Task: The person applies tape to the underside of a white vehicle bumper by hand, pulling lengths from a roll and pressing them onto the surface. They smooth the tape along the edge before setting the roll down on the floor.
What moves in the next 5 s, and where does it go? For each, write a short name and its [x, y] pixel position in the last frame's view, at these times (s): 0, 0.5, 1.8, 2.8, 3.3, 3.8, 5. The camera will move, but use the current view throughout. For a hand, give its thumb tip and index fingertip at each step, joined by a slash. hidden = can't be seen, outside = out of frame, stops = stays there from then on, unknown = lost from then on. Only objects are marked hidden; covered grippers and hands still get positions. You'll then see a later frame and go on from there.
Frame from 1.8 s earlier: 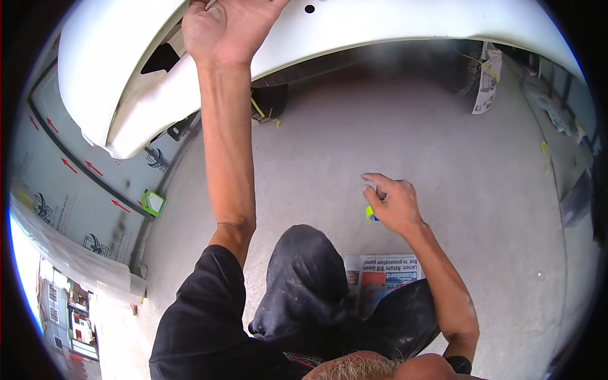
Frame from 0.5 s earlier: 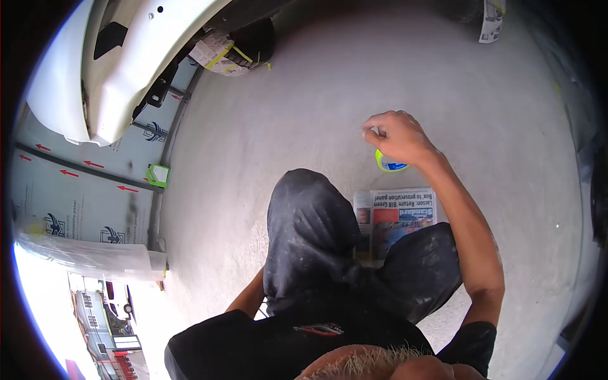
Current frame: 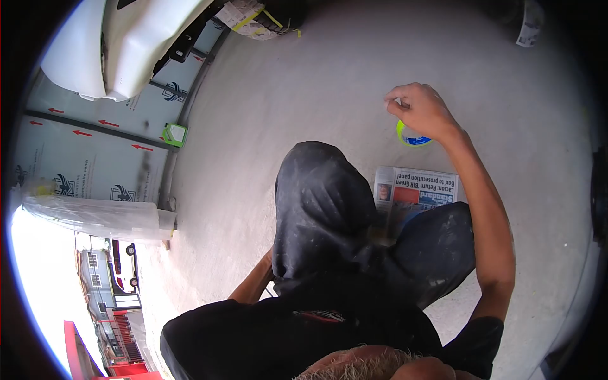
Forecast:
roll of neon green masking tape: [413, 136] [419, 138] [463, 166] [460, 175] hidden hidden [386, 128]
left hand: [303, 215]/[303, 235] [279, 205]/[291, 226] outside outside unknown
right hand: [392, 105]/[391, 103] [398, 108]/[400, 104] [467, 133]/[463, 133] [468, 149]/[459, 150] unknown

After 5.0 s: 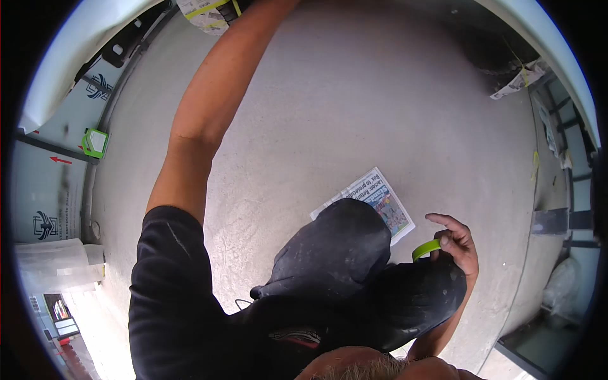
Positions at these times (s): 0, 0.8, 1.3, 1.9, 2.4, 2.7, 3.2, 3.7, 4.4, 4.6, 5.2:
roll of neon green masking tape: [427, 250] [479, 211] [467, 251] [470, 250] [466, 246] [466, 214] [421, 221] [417, 222] [410, 217] [414, 214] [408, 208]
left hand: outside [516, 34]/[525, 11] [518, 27]/[522, 7] [522, 41]/[525, 24] outside outside outside outside outside outside [511, 36]/[506, 10]
right hand: [439, 240]/[428, 219] [477, 212]/[473, 201] [459, 245]/[465, 238] [458, 243]/[466, 237] [456, 237]/[462, 232] [457, 210]/[459, 206] [427, 208]/[420, 208] [424, 208]/[418, 206] [417, 201]/[409, 200] [422, 201]/[413, 200] [416, 195]/[407, 193]

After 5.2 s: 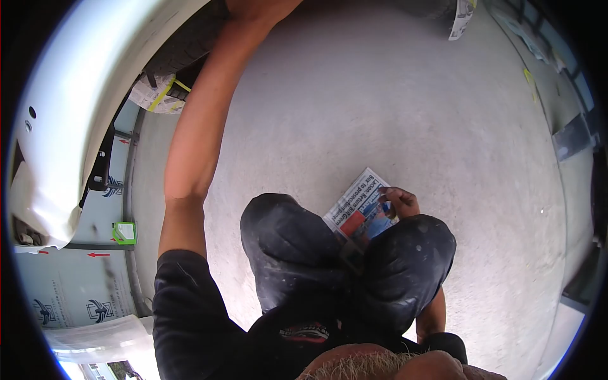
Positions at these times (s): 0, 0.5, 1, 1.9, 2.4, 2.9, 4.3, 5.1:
roll of neon green masking tape: [388, 206] [404, 219] [396, 216] [399, 201] [385, 200] hidden [401, 216] [353, 112]
left hand: outside [280, 175]/[311, 197] [232, 216]/[271, 203] [273, 167]/[316, 175] [226, 198]/[264, 191] [217, 237]/[249, 227] [351, 222]/[343, 202] [321, 55]/[359, 71]
right hand: [389, 190]/[381, 192] [426, 206]/[401, 202] [437, 201]/[399, 202] [432, 182]/[399, 180] [410, 168]/[386, 178] [407, 168]/[387, 182] [418, 201]/[397, 202] [374, 118]/[348, 80]

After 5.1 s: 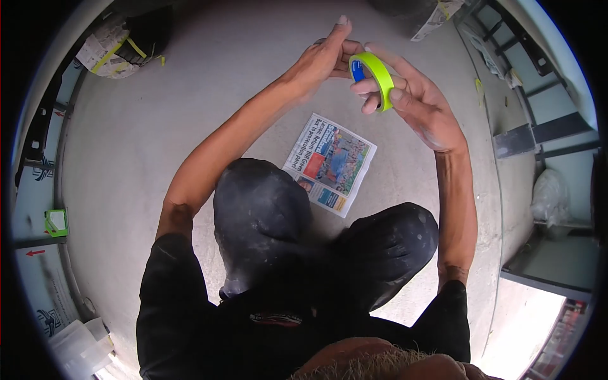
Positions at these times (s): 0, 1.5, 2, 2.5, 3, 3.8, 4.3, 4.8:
roll of neon green masking tape: [371, 82] [353, 87] [381, 104] [358, 95] [359, 101] [360, 111] stops
left hand: [344, 25]/[364, 49] [343, 31]/[338, 72] [397, 72]/[368, 86] [343, 28]/[341, 75] [378, 77]/[351, 94] [382, 75]/[348, 99] [382, 80]/[346, 101] [376, 84]/[347, 97]
right hand: [392, 91]/[371, 53] [419, 200]/[386, 207] [404, 125]/[392, 126] [372, 118]/[359, 116] [370, 107]/[357, 108] [369, 110]/[353, 107] [374, 108]/[357, 99] [371, 110]/[353, 105]

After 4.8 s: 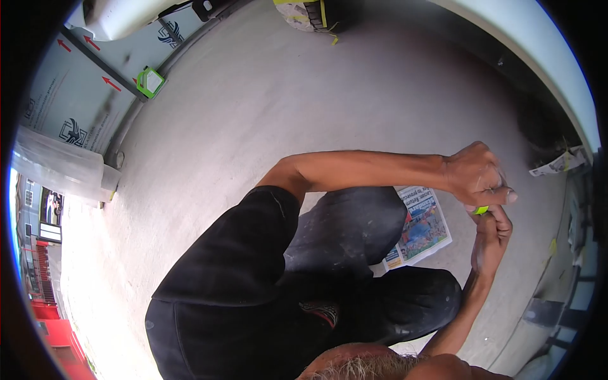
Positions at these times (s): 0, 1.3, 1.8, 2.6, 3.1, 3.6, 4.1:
roll of neon green masking tape: [482, 208] [513, 216] [515, 219] [519, 221] [537, 244] hidden hidden
left hand: [505, 198]/[481, 191] [515, 202]/[519, 198] [512, 198]/[507, 194] [514, 201]/[514, 195] [533, 221]/[535, 216] unknown
right hand: [486, 212]/[479, 199] [502, 218]/[506, 211] [501, 223]/[508, 217] [504, 232]/[511, 229] [517, 263]/[541, 245] unknown

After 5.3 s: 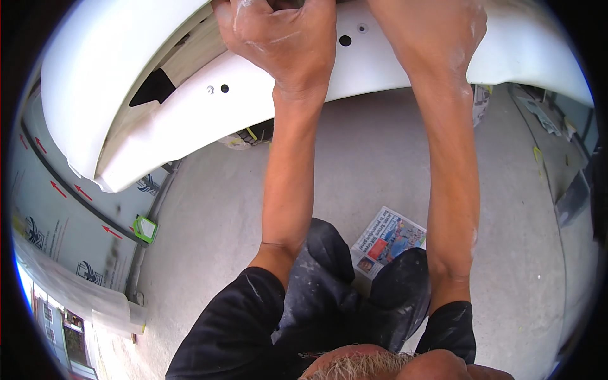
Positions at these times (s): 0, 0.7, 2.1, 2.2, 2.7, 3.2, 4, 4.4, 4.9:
roll of neon green masking tape: hidden hidden hidden hidden hidden [499, 76] [515, 142] [510, 154] [449, 230]
strip of neon green masking tape: hidden hidden hidden hidden hidden hidden [490, 79] [483, 83] [467, 91]
right hand: outside outside outside outside outside [490, 73]/[498, 57] [508, 149]/[511, 138] [506, 162]/[508, 152] [454, 234]/[449, 234]

